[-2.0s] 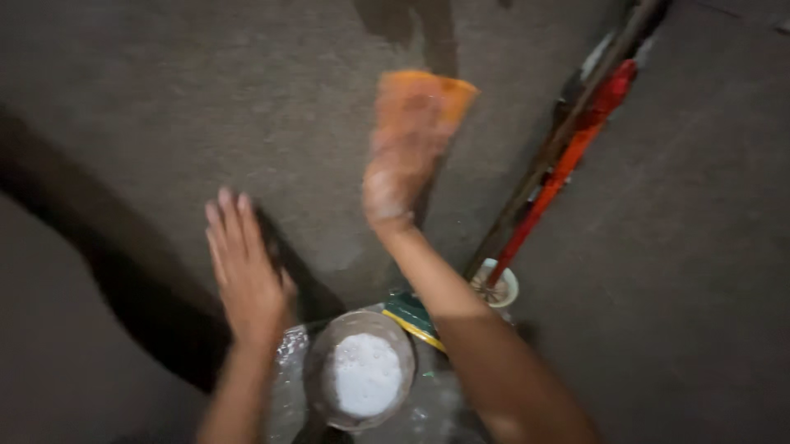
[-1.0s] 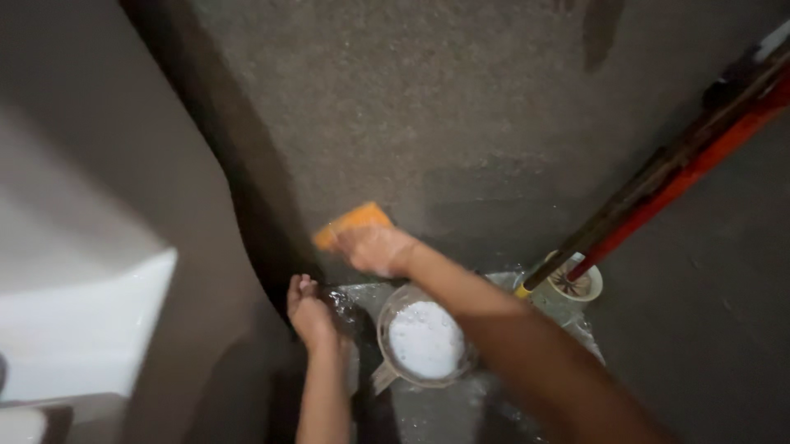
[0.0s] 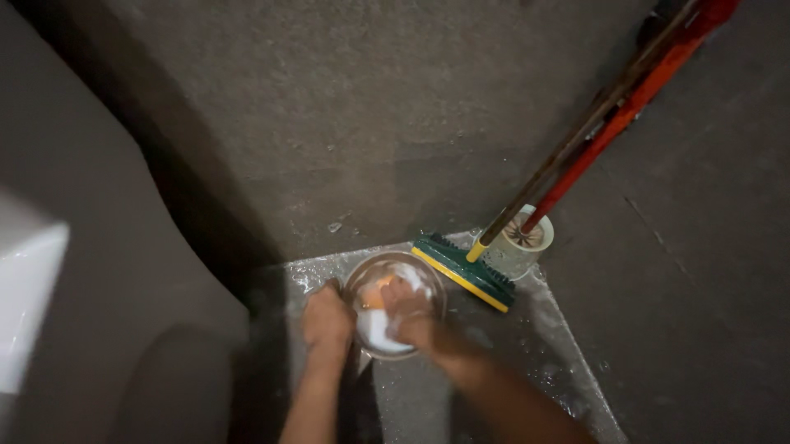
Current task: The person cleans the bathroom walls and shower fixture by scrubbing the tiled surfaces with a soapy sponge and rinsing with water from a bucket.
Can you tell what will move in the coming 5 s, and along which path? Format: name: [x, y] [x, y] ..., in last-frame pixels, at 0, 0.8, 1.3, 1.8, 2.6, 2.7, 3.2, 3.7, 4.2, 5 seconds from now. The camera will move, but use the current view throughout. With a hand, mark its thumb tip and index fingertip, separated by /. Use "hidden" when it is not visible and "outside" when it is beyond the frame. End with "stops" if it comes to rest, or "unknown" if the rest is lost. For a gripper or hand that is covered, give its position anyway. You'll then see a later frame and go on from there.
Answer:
orange sponge: [378, 294] [459, 96] [457, 140] [440, 183] [398, 217] [331, 220] [342, 226] [331, 205] [301, 215] [256, 230]
beige plastic water dipper: [394, 305] [394, 305] [394, 305] [394, 305] [394, 305] [394, 305] [394, 305] [394, 305] [358, 319] [303, 334]
left hand: [342, 301]/[339, 291] [363, 228]/[345, 195] [357, 234]/[314, 192] [358, 243]/[315, 202] [283, 281]/[260, 273] [276, 285]/[262, 279] [240, 296]/[248, 289] [294, 291]/[288, 286] [326, 303]/[325, 288] [297, 306]/[297, 291]
right hand: [393, 318]/[386, 294] [421, 117]/[481, 93] [453, 152]/[489, 139] [452, 180]/[473, 172] [404, 232]/[382, 226] [349, 233]/[325, 228] [353, 246]/[326, 251] [345, 231]/[328, 233] [375, 331]/[356, 313] [260, 261]/[252, 261]

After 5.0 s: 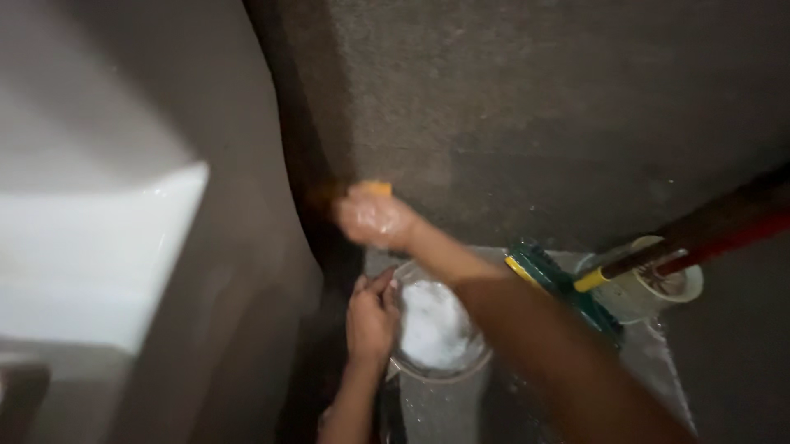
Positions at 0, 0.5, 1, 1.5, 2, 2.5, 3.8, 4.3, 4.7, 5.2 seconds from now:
orange sponge: [358, 192] [356, 208] [466, 203] [533, 195] [525, 197] [471, 172] hidden [559, 138] [611, 161] [457, 270]
beige plastic water dipper: [434, 323] [426, 322] [438, 311] [442, 302] [447, 303] [453, 301] [461, 295] [469, 284] [479, 289] [460, 284]
left hand: [392, 281]/[392, 265] [387, 288]/[390, 268] [388, 287]/[391, 260] [384, 288]/[386, 256] [391, 289]/[390, 257] [391, 291]/[390, 257] [402, 276]/[395, 260] [405, 264]/[398, 249] [414, 269]/[406, 255] [421, 281]/[409, 297]
right hand: [357, 225]/[348, 223] [368, 242]/[370, 238] [475, 237]/[465, 235] [524, 237]/[522, 234] [517, 227]/[517, 226] [470, 208]/[466, 203] [430, 299]/[430, 281] [541, 141]/[580, 125] [611, 170]/[644, 167] [479, 261]/[473, 243]

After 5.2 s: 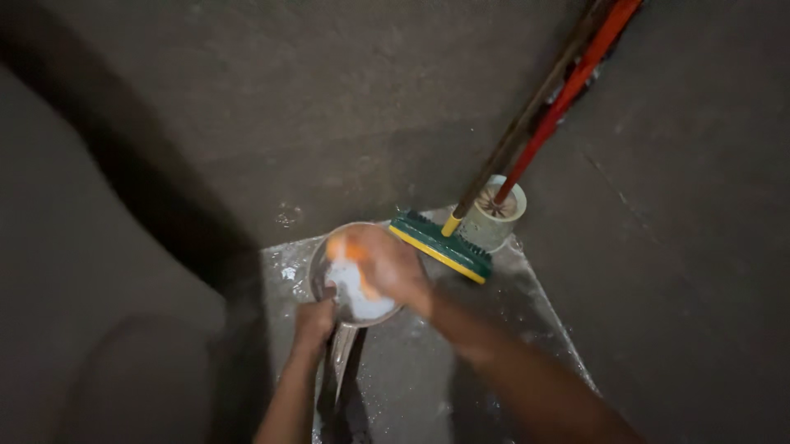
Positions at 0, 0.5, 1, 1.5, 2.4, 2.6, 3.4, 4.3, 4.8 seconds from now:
beige plastic water dipper: [359, 274] [362, 258] [377, 253] outside hidden hidden hidden hidden hidden
left hand: [331, 281]/[329, 298] [337, 302]/[345, 327] [337, 314]/[359, 347] unknown
right hand: [372, 247]/[363, 232] [365, 299]/[356, 260] [368, 282]/[365, 247] unknown

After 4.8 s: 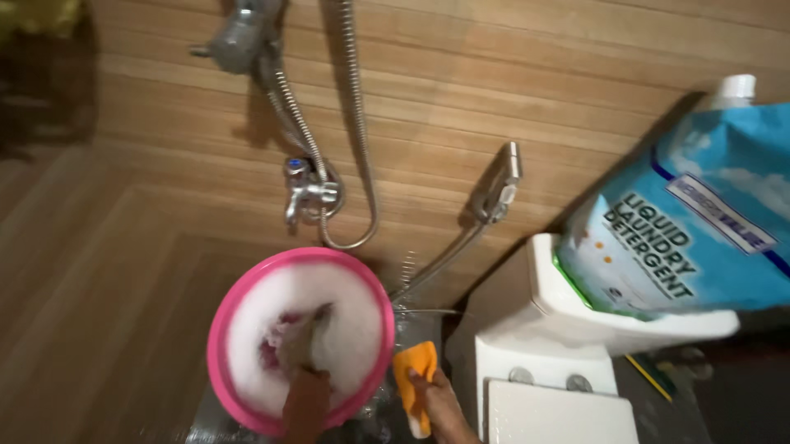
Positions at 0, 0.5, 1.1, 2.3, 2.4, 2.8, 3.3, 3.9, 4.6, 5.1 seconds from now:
orange sponge: [415, 382] [415, 358] [557, 420] hidden hidden outside outside hidden hidden outside
beige plastic water dipper: [302, 340] [415, 377] [556, 433] hidden hidden hidden hidden hidden hidden hidden
left hand: [326, 379]/[308, 377] [409, 397]/[398, 395] [525, 434]/[526, 443] outside outside unknown
right hand: [414, 372]/[412, 366] [430, 379]/[424, 353] [571, 443]/[573, 427] unknown

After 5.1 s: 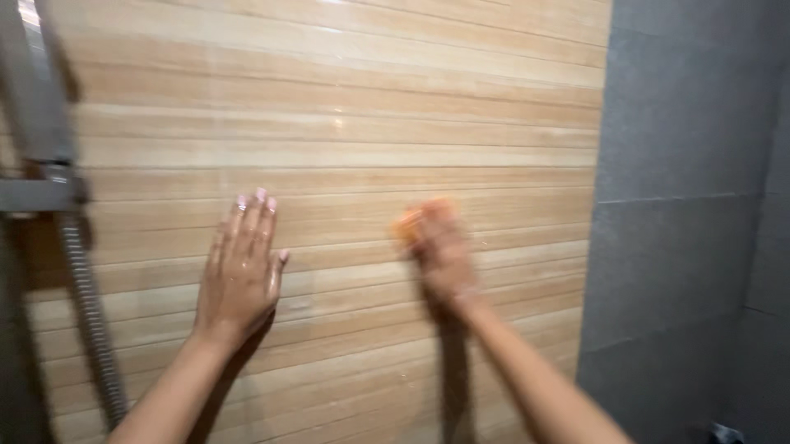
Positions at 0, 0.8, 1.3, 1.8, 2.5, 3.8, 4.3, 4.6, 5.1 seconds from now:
orange sponge: [421, 222] [491, 138] [302, 284] [255, 247] [392, 241] [461, 271] [449, 229] [301, 376] [462, 290]
left hand: [285, 246]/[272, 198] [289, 257]/[269, 210] [281, 265]/[242, 216] [305, 278]/[274, 226] [384, 282]/[371, 239] [402, 277]/[386, 233] [281, 376]/[278, 343] [304, 383]/[275, 345] [346, 380]/[327, 339]
right hand: [418, 234]/[426, 201] [477, 130]/[495, 102] [252, 316]/[227, 285] [244, 267]/[223, 231] [380, 267]/[383, 238] [445, 289]/[464, 264] [434, 239]/[453, 214] [269, 434]/[248, 401] [440, 305]/[467, 286]

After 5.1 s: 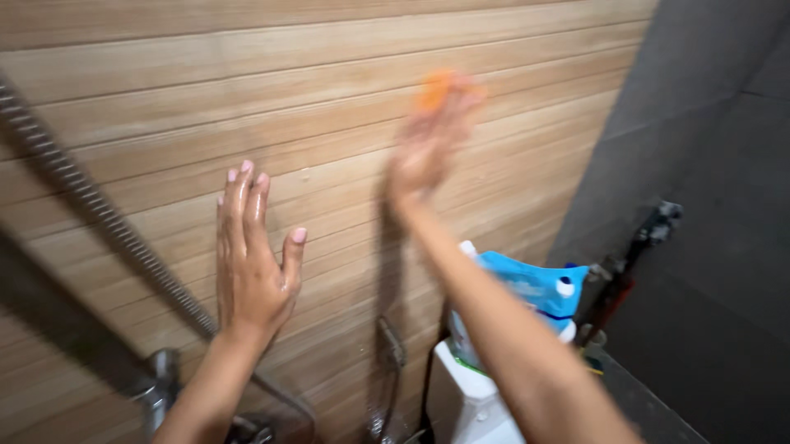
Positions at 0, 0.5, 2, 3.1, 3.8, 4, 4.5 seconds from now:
orange sponge: [447, 94] [525, 131] [677, 353] outside outside outside [310, 202]
blue laundry detergent pouch: [518, 302] [518, 302] [607, 376] outside outside outside hidden
left hand: [302, 228]/[260, 177] [306, 216]/[271, 161] [620, 323]/[629, 322] outside outside outside [324, 273]/[313, 271]
right hand: [416, 118]/[454, 87] [511, 135]/[547, 115] [652, 344]/[649, 332] outside outside outside [332, 244]/[350, 187]

